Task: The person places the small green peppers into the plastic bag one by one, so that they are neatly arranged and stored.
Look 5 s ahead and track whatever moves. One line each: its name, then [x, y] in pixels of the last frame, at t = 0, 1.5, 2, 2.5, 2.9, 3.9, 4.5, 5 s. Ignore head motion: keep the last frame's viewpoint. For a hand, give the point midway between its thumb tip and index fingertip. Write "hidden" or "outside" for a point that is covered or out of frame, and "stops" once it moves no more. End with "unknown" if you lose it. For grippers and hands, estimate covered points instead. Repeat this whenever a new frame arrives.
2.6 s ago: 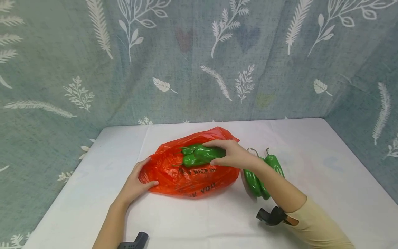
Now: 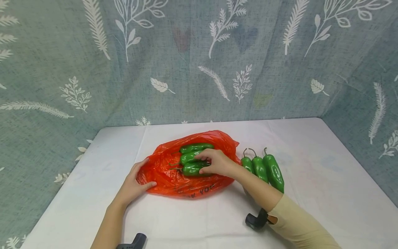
right hand: [190, 165] [215, 153] [234, 150] [251, 149] [259, 150] [261, 157] [260, 159] [263, 158]

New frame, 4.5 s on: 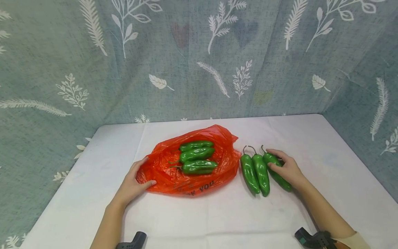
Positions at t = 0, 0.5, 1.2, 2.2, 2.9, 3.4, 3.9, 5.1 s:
green pepper: [277, 171] [279, 169] [280, 167] [271, 160] [264, 151] [250, 145] [226, 140] [188, 161]
right hand: [260, 156] [263, 155] [265, 153] [256, 147] [246, 139] [231, 134] [207, 131] [172, 159]

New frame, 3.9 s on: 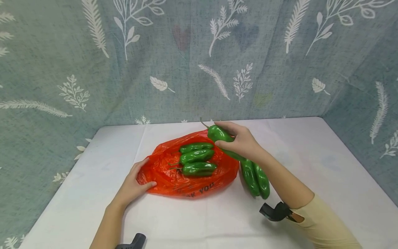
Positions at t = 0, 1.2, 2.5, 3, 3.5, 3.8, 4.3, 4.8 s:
green pepper: [226, 142] [189, 162] [199, 172] stops
right hand: [207, 133] [172, 161] [184, 169] [188, 167] [196, 164] [205, 161] [220, 157] [234, 157]

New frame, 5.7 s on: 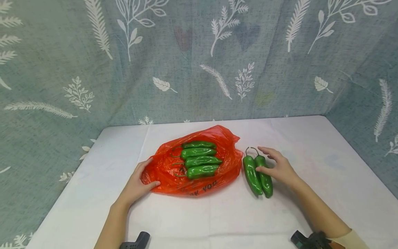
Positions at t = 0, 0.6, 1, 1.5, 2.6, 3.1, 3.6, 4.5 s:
green pepper: [264, 176] [271, 172] [272, 170] [272, 165] [268, 162] [264, 159] [250, 155] [215, 152]
right hand: [249, 158] [253, 161] [255, 159] [256, 154] [247, 156] [243, 155] [228, 154] [195, 151]

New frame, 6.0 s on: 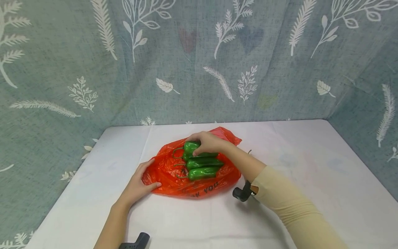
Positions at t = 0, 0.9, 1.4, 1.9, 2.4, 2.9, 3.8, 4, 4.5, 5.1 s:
right hand: [182, 148] [183, 145] [186, 143] [191, 143] [201, 144] [218, 146] [241, 153] [241, 155] [240, 162] [242, 162]

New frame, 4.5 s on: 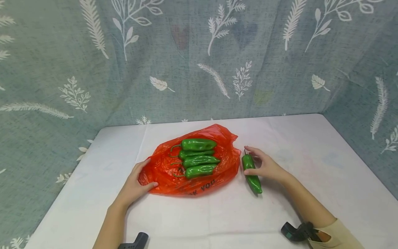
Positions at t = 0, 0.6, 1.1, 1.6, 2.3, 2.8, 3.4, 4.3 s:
green pepper: [251, 174] [255, 169] [258, 166] [261, 161] [267, 149] [267, 142] [252, 135] [219, 142]
right hand: [236, 159] [239, 159] [242, 156] [247, 152] [254, 140] [252, 133] [237, 128] [203, 141]

